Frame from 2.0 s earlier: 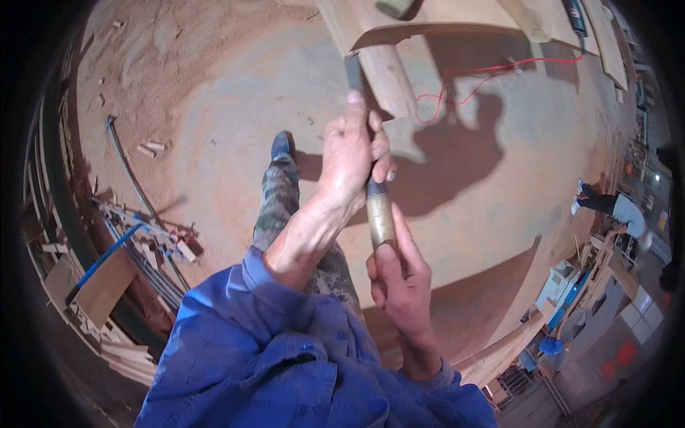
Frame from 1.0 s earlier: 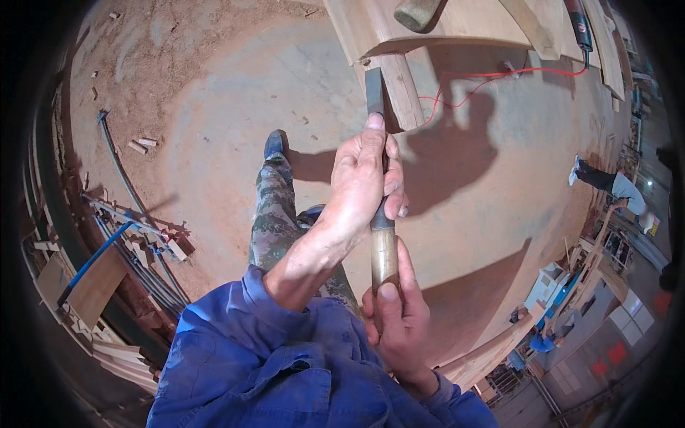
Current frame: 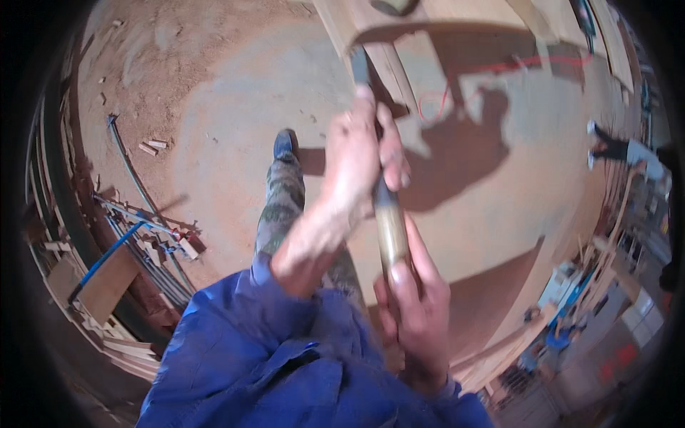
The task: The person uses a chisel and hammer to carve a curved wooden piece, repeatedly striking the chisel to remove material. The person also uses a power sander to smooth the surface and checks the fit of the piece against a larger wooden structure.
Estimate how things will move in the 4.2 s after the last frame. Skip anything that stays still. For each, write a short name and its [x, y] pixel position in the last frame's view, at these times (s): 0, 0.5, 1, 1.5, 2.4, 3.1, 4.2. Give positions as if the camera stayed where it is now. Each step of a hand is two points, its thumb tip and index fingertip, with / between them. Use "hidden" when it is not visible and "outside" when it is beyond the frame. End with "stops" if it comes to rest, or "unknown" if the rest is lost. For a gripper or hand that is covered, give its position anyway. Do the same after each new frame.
wooden-handled chisel: [381, 184] [374, 195] [368, 183] [360, 194] [358, 196] [357, 198] [346, 181]
left hand: [364, 89]/[389, 123] [356, 114]/[385, 144] [352, 100]/[377, 137] [348, 104]/[369, 144] [345, 101]/[373, 143] [347, 103]/[372, 143] [339, 95]/[362, 139]
right hand: [395, 265]/[400, 218] [385, 269]/[397, 228] [376, 259]/[389, 219] [359, 261]/[380, 222] [350, 259]/[380, 224] [344, 259]/[378, 225] [334, 247]/[365, 216]

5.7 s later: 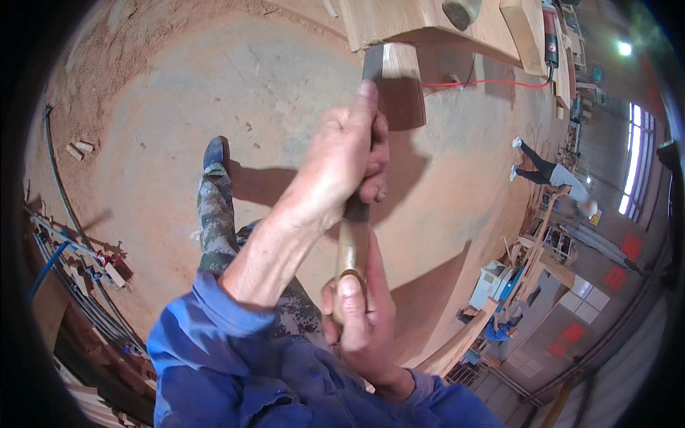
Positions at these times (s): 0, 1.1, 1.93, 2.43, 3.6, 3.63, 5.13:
wooden-handled chisel: [360, 188] [354, 183] [391, 205] [401, 195] [364, 198] [368, 208] [346, 193]
left hand: [367, 94]/[378, 146] [361, 90]/[370, 138] [391, 97]/[405, 143] [397, 94]/[411, 133] [364, 95]/[381, 139] [368, 103]/[385, 149] [359, 97]/[369, 146]
right hand: [351, 283]/[362, 238] [343, 279]/[361, 230] [402, 289]/[385, 244] [433, 286]/[400, 246] [364, 279]/[369, 235] [365, 285]/[371, 242] [328, 286]/[350, 240]

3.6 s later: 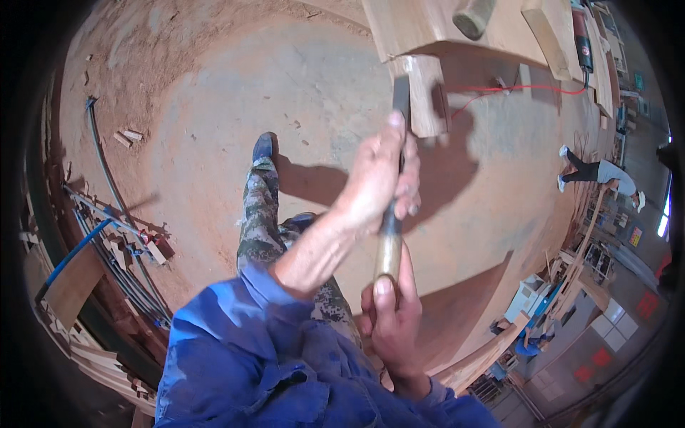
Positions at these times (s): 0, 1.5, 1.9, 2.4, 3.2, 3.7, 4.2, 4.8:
wooden-handled chisel: [393, 205] [373, 190] [383, 192] [385, 185] [397, 222] [389, 260] [402, 235] [328, 209]
left hand: [393, 110]/[409, 151] [385, 105]/[394, 149] [389, 102]/[399, 147] [386, 93]/[400, 136] [397, 104]/[396, 124] [375, 58]/[371, 52] [325, 122]/[331, 125] [361, 151]/[365, 173]
right hand: [386, 275]/[397, 236] [353, 273]/[378, 234] [368, 275]/[384, 235] [375, 271]/[387, 229] [389, 296]/[395, 257] [388, 329]/[396, 294] [393, 313]/[403, 273] [303, 295]/[330, 251]

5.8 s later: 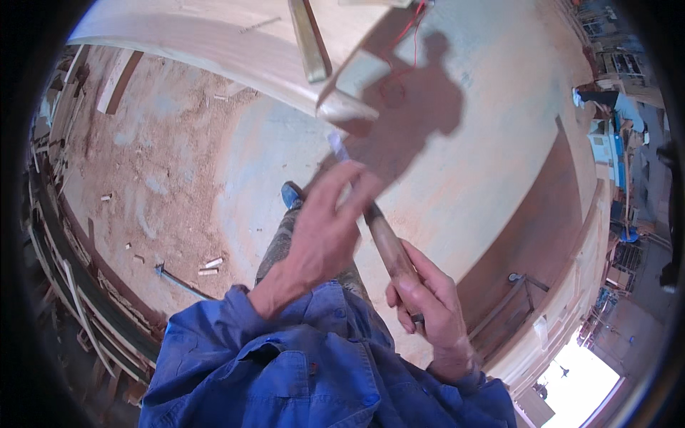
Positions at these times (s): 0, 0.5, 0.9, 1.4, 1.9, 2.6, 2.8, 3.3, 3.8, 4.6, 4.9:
wooden-handled chisel: [372, 212] [249, 225] [217, 145] [359, 63] [364, 75] [385, 71] [388, 71] [390, 75] [359, 100] [369, 98] [316, 116]
claw hammer: [306, 32] outside [427, 12] [530, 117] [533, 115] [548, 109] [573, 105] [582, 120] [603, 133] [571, 146] [583, 145]
left hand: [365, 212]/[370, 188] [277, 222]/[267, 191] [269, 95]/[252, 71] [426, 9]/outside [413, 25]/[385, 3] [425, 66]/[427, 39] [430, 68]/[432, 42] [435, 78]/[434, 46] [389, 62]/[387, 22] [422, 107]/[404, 65] [369, 90]/[342, 59]
right hand: [400, 282]/[395, 244] [308, 39]/[332, 17] [422, 28]/[411, 17] [516, 147]/[505, 141] [522, 149]/[510, 145] [538, 141]/[519, 131] [557, 124]/[532, 104] [579, 122]/[551, 104] [589, 128]/[560, 127] [551, 145]/[548, 126] [562, 147]/[546, 142]

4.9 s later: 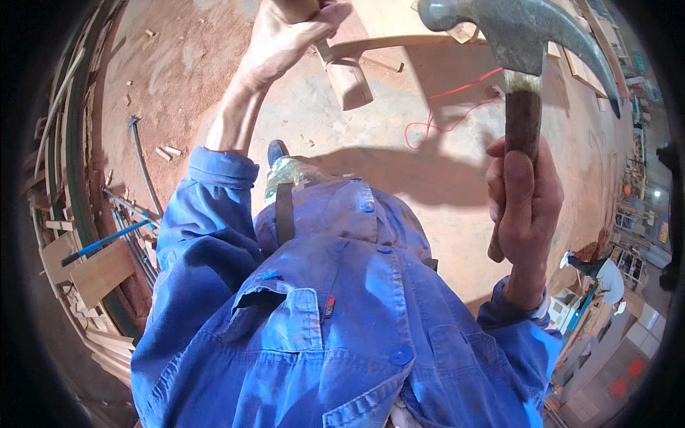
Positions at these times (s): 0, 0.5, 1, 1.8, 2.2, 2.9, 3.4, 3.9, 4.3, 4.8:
wooden-handled chisel: [306, 17] [322, 39] [355, 82] [311, 15] [374, 51] [427, 104] [427, 70] [436, 60] [437, 70] [438, 57]
claw hammer: [522, 116] [508, 119] [472, 168] [507, 141] [552, 158] [538, 165] [583, 183] [595, 166] [592, 165] [561, 143]
left hand: [352, 21]/outside [371, 49]/[376, 39] [376, 96]/[387, 78] [354, 19]/[359, 4] [411, 59]/[416, 50] [444, 121]/[459, 100] [449, 83]/[457, 62] [460, 74]/[466, 51] [462, 85]/[463, 66] [458, 73]/[462, 46]
right hand: [507, 152]/[494, 153] [494, 160]/[483, 152] [462, 196]/[476, 171] [495, 171]/[481, 173] [526, 193]/[504, 169] [524, 189]/[503, 186] [573, 203]/[545, 184] [591, 180]/[560, 164] [575, 178]/[549, 166] [559, 161]/[537, 160]

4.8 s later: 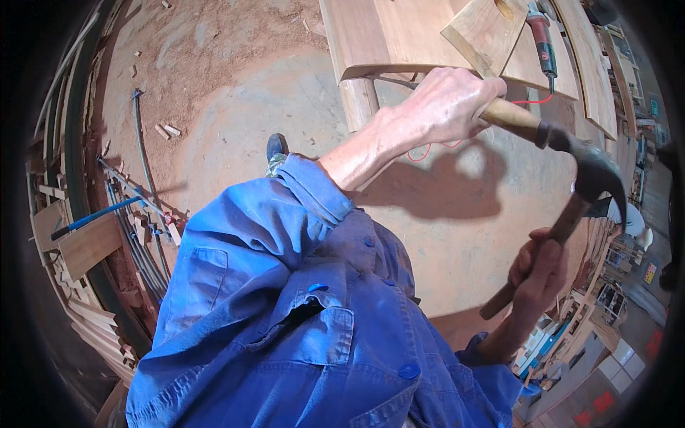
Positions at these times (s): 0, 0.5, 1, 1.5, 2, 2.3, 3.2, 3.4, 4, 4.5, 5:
wooden-handled chisel: [462, 102] [461, 99] [471, 117] [466, 105] [479, 157] [451, 152] [413, 168] [409, 168] [397, 173] [407, 188] [416, 168]
claw hammer: [563, 227] [563, 217] [561, 242] [559, 214] [558, 254] [528, 259] [403, 337] [414, 339] [391, 300] [375, 308] [412, 308]
left hand: [479, 123]/[491, 96] [482, 116]/[488, 93] [484, 132]/[494, 115] [476, 120]/[486, 99] [484, 161]/[495, 144] [472, 176]/[479, 149] [425, 194]/[430, 188] [417, 198]/[423, 190] [401, 198]/[407, 192] [409, 220]/[412, 213] [416, 192]/[424, 189]
right hand: [555, 245]/[535, 235] [557, 233]/[537, 230] [554, 258]/[532, 253] [558, 238]/[538, 232] [551, 269]/[529, 258] [528, 271]/[504, 266] [397, 346]/[380, 336] [406, 323]/[403, 320] [378, 283]/[381, 288] [363, 299]/[359, 302] [402, 292]/[398, 295]

